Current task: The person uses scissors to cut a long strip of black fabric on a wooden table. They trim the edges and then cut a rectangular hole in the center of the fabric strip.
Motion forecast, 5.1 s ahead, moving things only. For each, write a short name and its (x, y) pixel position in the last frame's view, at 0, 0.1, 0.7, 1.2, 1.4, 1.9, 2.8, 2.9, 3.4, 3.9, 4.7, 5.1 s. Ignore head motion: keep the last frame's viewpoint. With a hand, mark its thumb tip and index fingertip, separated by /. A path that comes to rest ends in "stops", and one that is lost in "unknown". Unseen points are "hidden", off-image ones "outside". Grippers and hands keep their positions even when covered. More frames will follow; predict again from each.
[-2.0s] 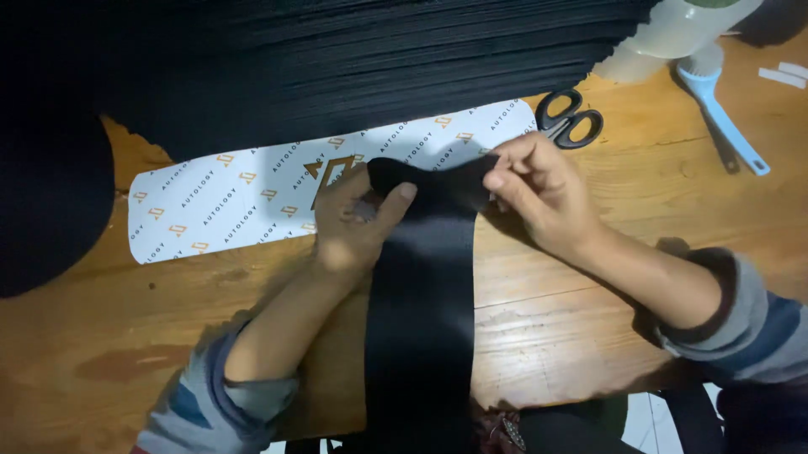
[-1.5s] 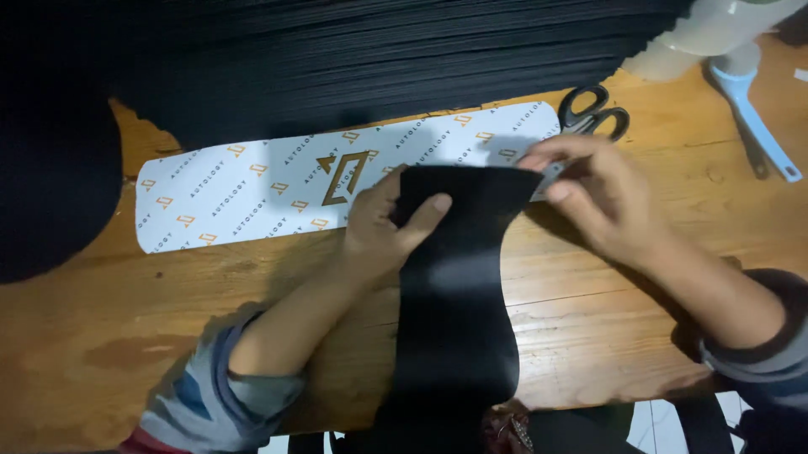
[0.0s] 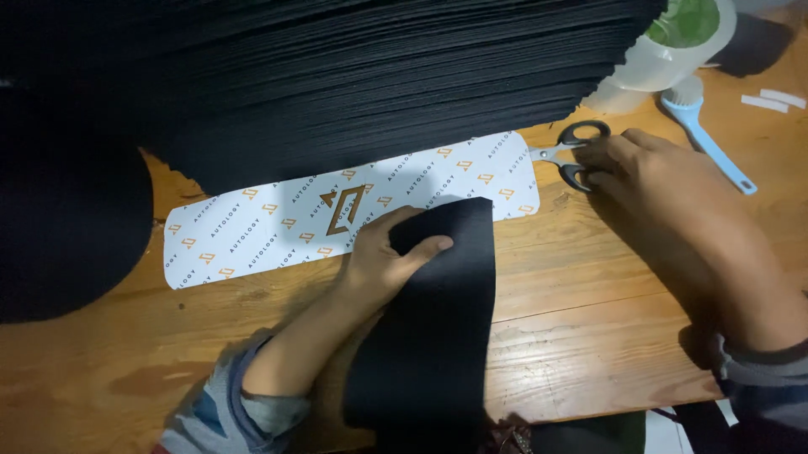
long black fabric strip: (427, 322) (437, 320) (461, 319) (460, 308) (455, 305) (453, 302) (455, 313) (455, 313) (454, 316) (455, 316) stops
black-handled scissors: (545, 154) (549, 154) (546, 151) (559, 150) (565, 148) (616, 135) (521, 209) (520, 213) stops
left hand: (447, 239)/(432, 217) (445, 236)/(434, 226) (438, 226)/(426, 231) (430, 219)/(416, 231) (423, 214)/(413, 224) (421, 216)/(400, 232) (428, 225)/(415, 232) (428, 224)/(415, 232) (430, 226)/(414, 236) stops
right hand: (591, 180)/(580, 162) (600, 182)/(590, 165) (589, 178)/(578, 151) (604, 177)/(610, 144) (603, 165)/(637, 149) (646, 156)/(648, 139) (536, 261)/(541, 217) (536, 265)/(540, 217) (532, 268)/(539, 224) (528, 267)/(532, 225) stops

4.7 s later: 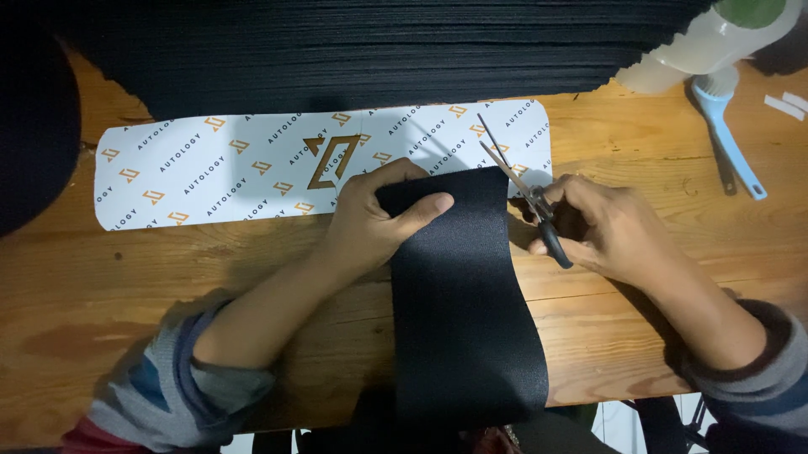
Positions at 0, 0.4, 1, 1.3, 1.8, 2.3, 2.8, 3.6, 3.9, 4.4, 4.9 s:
black-handled scissors: (529, 195) (530, 196) (530, 195) (531, 197) (536, 196) (568, 159) (567, 164) (546, 193) stops
right hand: (534, 253)/(545, 208) (534, 254)/(546, 209) (532, 253)/(551, 210) (533, 254)/(556, 214) (533, 248)/(558, 222) (555, 213)/(577, 178) (559, 214)/(580, 170) (557, 247)/(580, 193) stops

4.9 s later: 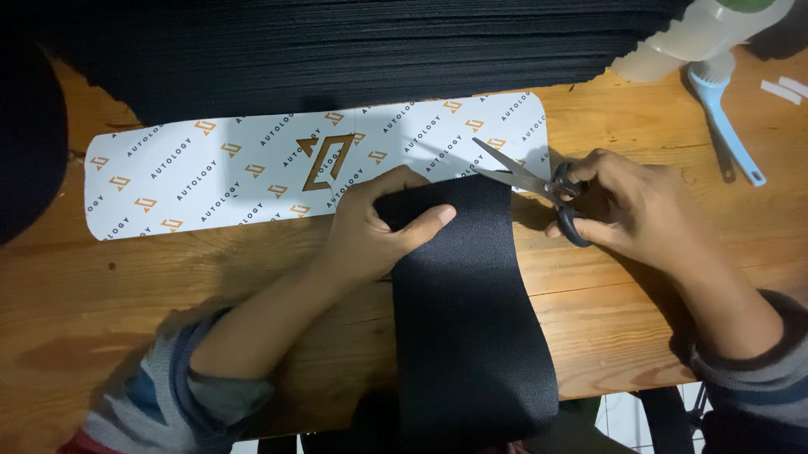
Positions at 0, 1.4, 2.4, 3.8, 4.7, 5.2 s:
black-handled scissors: (542, 187) (564, 157) (542, 187) stops
right hand: (552, 237)/(575, 185) (564, 207)/(593, 174) (550, 240)/(578, 184) (554, 239)/(580, 181) (555, 232)/(581, 178) (556, 232)/(580, 183)

